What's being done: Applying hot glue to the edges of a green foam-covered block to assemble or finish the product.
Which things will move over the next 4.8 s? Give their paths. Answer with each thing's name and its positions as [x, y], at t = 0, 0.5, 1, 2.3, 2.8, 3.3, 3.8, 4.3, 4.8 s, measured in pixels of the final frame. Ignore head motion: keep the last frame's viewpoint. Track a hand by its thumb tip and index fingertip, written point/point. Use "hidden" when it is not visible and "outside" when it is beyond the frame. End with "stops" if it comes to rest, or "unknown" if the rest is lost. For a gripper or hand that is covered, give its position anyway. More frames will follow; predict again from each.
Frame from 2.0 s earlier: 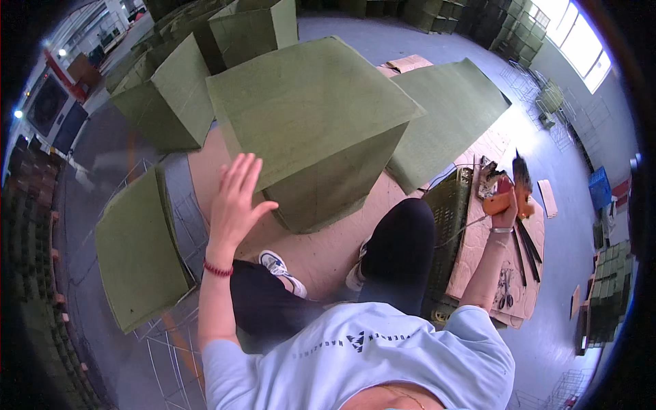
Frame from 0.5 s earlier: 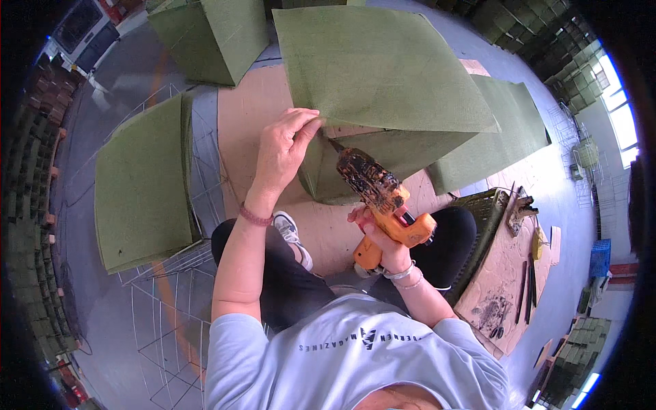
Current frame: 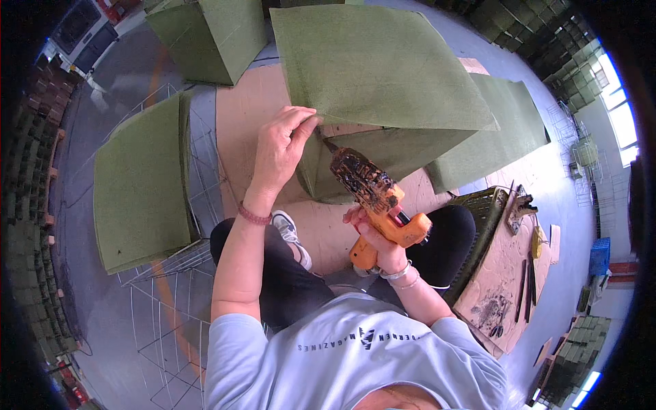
orange hot glue gun: [378, 203] [388, 202] [395, 201] [391, 200] [386, 201] [410, 198] [423, 194] [433, 195] [445, 191]
right hand: [361, 226]/[361, 220] [368, 224]/[370, 217] [378, 222]/[376, 213] [375, 222]/[374, 213] [368, 225]/[368, 216] [393, 217]/[391, 208] [405, 213]/[406, 206] [415, 209]/[416, 202] [428, 202]/[430, 194]

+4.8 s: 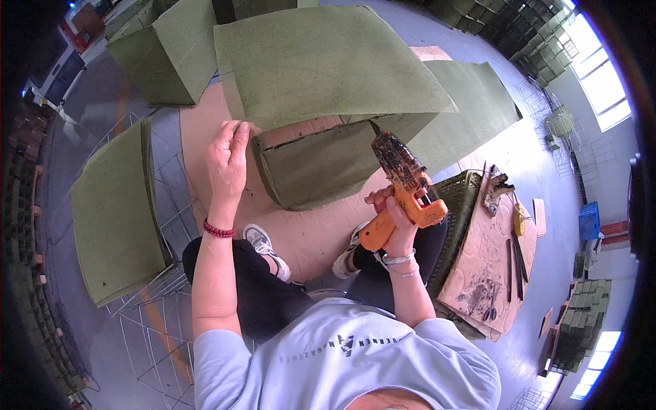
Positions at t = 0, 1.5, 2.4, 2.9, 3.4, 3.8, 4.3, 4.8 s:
orange hot glue gun: [406, 184] [424, 177] [431, 175] [438, 171] [447, 167] [451, 162] [467, 159] [475, 149]
green fabric-covered wire box: [324, 100] [328, 99] [328, 100] [327, 101] [327, 104] [322, 111] [323, 126] [314, 156]
left hand: [246, 122]/[247, 128] [243, 119]/[249, 124] [244, 119]/[249, 126] [242, 115]/[249, 123] [243, 113]/[247, 122] [245, 108]/[249, 114] [245, 103]/[250, 108] [239, 96]/[248, 108]
right hand: [389, 199]/[391, 190] [408, 189]/[407, 182] [417, 184]/[416, 177] [425, 181]/[422, 174] [434, 175]/[430, 171] [440, 169]/[438, 164] [457, 162]/[453, 161] [472, 148]/[466, 153]

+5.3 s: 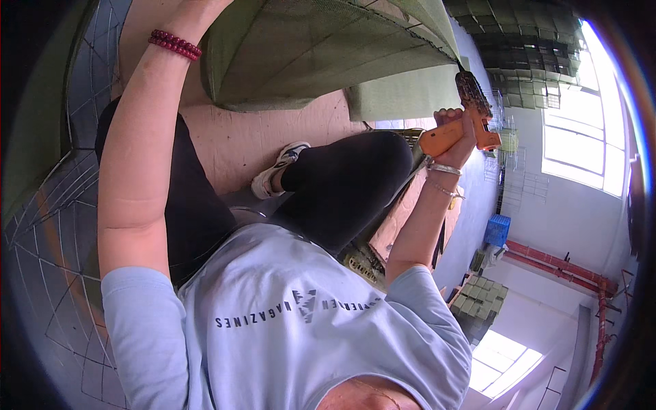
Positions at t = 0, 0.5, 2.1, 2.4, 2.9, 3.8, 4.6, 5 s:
orange hot glue gun: [469, 115] [469, 115] [461, 129] [455, 125] [432, 114] [424, 105] [410, 99] [406, 97]
green fabric-covered wire box: [318, 27] [323, 27] [344, 15] [346, 10] [344, 9] [343, 6] stops
right hand: [467, 113]/[458, 114] [464, 114]/[456, 115] [469, 137]/[455, 123] [468, 134]/[458, 118] [442, 125]/[423, 117] [431, 110]/[415, 105] [417, 107]/[398, 100] [410, 105]/[391, 98]

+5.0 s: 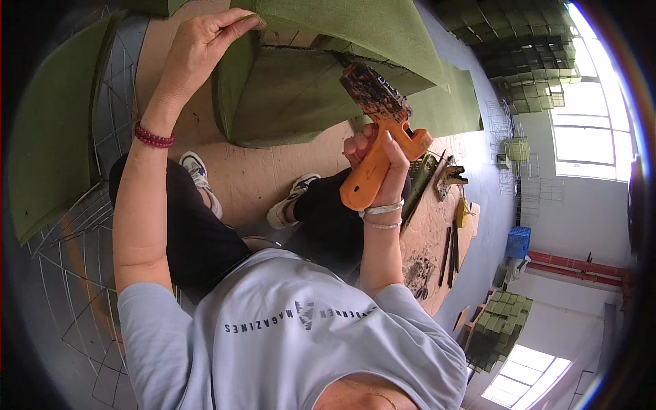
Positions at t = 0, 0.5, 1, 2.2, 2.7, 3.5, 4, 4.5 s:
orange hot glue gun: [383, 127] [374, 124] [367, 124] [378, 141] [456, 140] [397, 127] [336, 120] [286, 126]
green fabric-covered wire box: [318, 51] [316, 51] [316, 50] [335, 29] [374, 31] [365, 25] [347, 25] [349, 24]
left hand: [246, 25]/[254, 14] [244, 25]/[251, 14] [249, 25]/[253, 14] [247, 30]/[256, 22] [221, 58]/[242, 46] [215, 55]/[238, 42] [223, 53]/[235, 40] [189, 23]/[192, 16]
right hand: [387, 134]/[371, 129] [380, 132]/[364, 127] [371, 133]/[360, 119] [397, 161]/[367, 143] [463, 145]/[452, 130] [410, 127]/[391, 119] [353, 120]/[332, 113] [291, 119]/[267, 120]

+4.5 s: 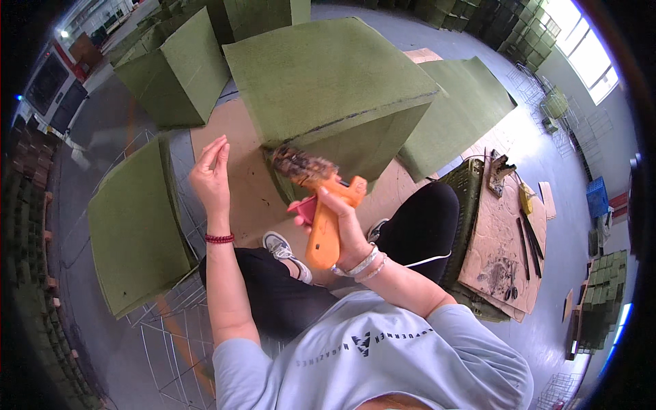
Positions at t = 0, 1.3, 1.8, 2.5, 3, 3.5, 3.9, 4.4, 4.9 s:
orange hot glue gun: [324, 195] [446, 113] [454, 72] [515, 153] [507, 191] [506, 148] [518, 194] [494, 189] [507, 161]
green fabric-covered wire box: [330, 102] [318, 105] [308, 92] [337, 101] [328, 95] [326, 105] [369, 104] [370, 105] [345, 93]
left hand: [227, 146]/[226, 139] [224, 61]/[215, 64] [193, 136]/[177, 126] [348, 163]/[355, 132] [340, 155]/[350, 141] [383, 143]/[390, 130] [309, 159]/[319, 146] [296, 161]/[303, 152] [295, 171]/[300, 159]
right hand: [325, 189]/[310, 195] [436, 131]/[425, 131] [443, 86]/[432, 89] [508, 165]/[494, 161] [502, 201]/[496, 194] [492, 174]/[480, 163] [515, 200]/[507, 193] [513, 198]/[505, 199] [425, 53]/[428, 53]

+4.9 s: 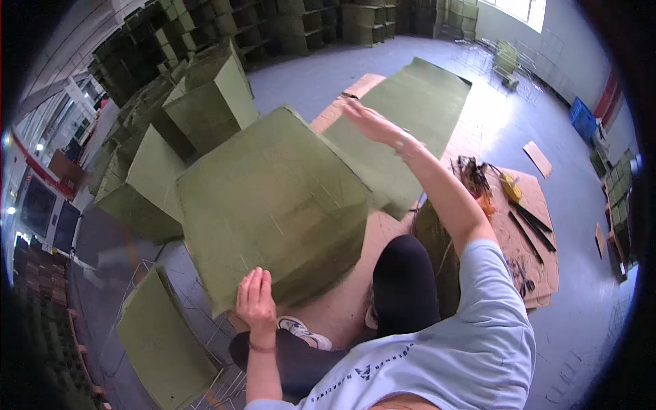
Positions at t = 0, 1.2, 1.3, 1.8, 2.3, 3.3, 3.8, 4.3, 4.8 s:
orange hot glue gun: [475, 187] [475, 187] [475, 187] [475, 187] [475, 187] [477, 192] [485, 187] [509, 193] [323, 344]
green fabric-covered wire box: [275, 207] [273, 204] [263, 209] [273, 212] [270, 208] [280, 208] [288, 206] [285, 228] [279, 243]
left hand: [264, 284]/[264, 274] [271, 280]/[272, 274] [270, 280]/[270, 274] [267, 280]/[267, 273] [268, 279]/[267, 270] [256, 283]/[254, 274] [246, 279]/[248, 266] [236, 301]/[235, 292] [229, 293]/[227, 288]
right hand: [345, 109]/[352, 102] [300, 134]/[325, 127] [310, 144]/[334, 133] [351, 157]/[361, 158] [322, 135]/[342, 117] [466, 201]/[468, 205] [480, 190]/[477, 194] [507, 197]/[501, 189] [351, 332]/[338, 317]

